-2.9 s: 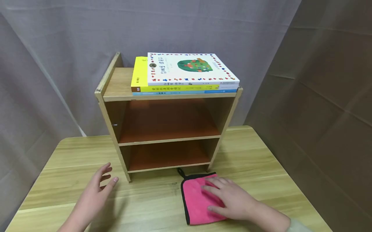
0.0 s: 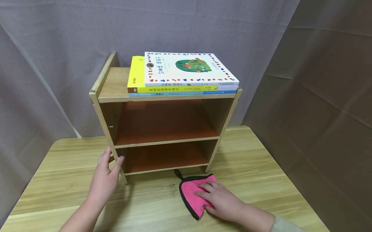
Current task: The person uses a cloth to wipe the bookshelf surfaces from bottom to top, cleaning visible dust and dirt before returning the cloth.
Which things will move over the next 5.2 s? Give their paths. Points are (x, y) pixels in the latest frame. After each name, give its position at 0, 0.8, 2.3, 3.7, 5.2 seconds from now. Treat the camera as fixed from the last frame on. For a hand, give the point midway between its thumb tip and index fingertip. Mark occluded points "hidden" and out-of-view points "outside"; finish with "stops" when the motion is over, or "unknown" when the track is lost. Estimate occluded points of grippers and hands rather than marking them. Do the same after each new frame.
pink cloth with black trim: (194, 195) (189, 193) (191, 182) (189, 181) (183, 180)
right hand: (204, 198) (202, 196) (203, 182) (198, 184) (191, 182)

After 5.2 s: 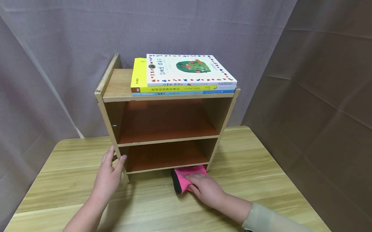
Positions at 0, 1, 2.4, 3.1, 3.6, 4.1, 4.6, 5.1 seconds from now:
pink cloth with black trim: (184, 179) (171, 179) (145, 180) (137, 182) (135, 184) (135, 185) (134, 184) (137, 183)
right hand: (191, 181) (178, 179) (153, 178) (145, 178) (143, 180) (143, 183) (144, 183) (148, 181)

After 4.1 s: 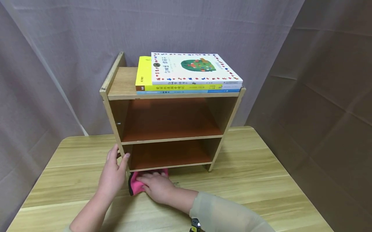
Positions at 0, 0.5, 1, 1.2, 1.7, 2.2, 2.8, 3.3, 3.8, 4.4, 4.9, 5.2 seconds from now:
pink cloth with black trim: (138, 183) (137, 182) (140, 181) (142, 181) (147, 182) (154, 183) (173, 183) (198, 183) (221, 184) (243, 183) (239, 173) (234, 168)
right hand: (146, 182) (147, 182) (151, 180) (152, 180) (158, 182) (166, 186) (186, 186) (209, 187) (231, 187) (253, 187) (250, 172) (245, 165)

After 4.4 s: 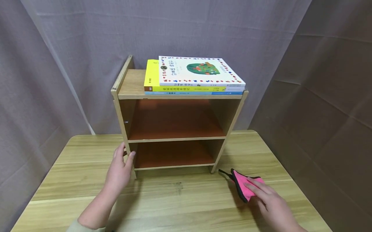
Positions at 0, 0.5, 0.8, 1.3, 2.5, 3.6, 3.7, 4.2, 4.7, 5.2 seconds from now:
pink cloth with black trim: (245, 185) (241, 175) (236, 170) (231, 168) (221, 171) (219, 175) (219, 175) (220, 175) (222, 175) (223, 176)
left hand: (139, 145) (140, 145) (140, 144) (139, 144) (140, 145) (140, 145) (140, 145) (140, 146) (139, 144) (134, 135)
right hand: (255, 189) (252, 174) (247, 167) (239, 165) (226, 168) (220, 179) (219, 180) (221, 182) (223, 181) (228, 179)

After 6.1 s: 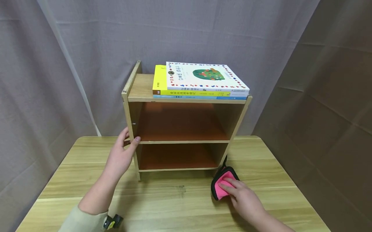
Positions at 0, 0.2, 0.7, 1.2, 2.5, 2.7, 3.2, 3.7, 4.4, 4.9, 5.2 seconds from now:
pink cloth with black trim: (224, 183) (221, 183) (211, 186) (195, 187) (159, 181) (158, 180) (150, 177) (147, 176) (150, 176) (158, 176) (165, 175)
right hand: (230, 188) (227, 189) (217, 192) (202, 192) (165, 187) (163, 186) (155, 183) (151, 182) (155, 181) (162, 180) (169, 180)

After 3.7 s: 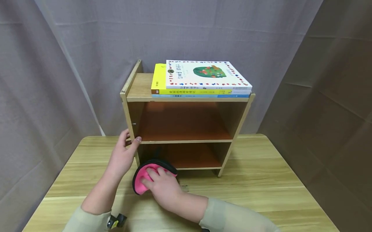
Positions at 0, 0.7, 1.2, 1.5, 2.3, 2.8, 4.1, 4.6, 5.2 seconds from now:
pink cloth with black trim: (149, 176) (152, 176) (160, 175) (167, 175) (189, 174) (200, 173) (221, 175) (223, 176) (216, 178)
right hand: (153, 182) (157, 181) (164, 179) (171, 179) (193, 179) (205, 178) (224, 179) (225, 180) (218, 182)

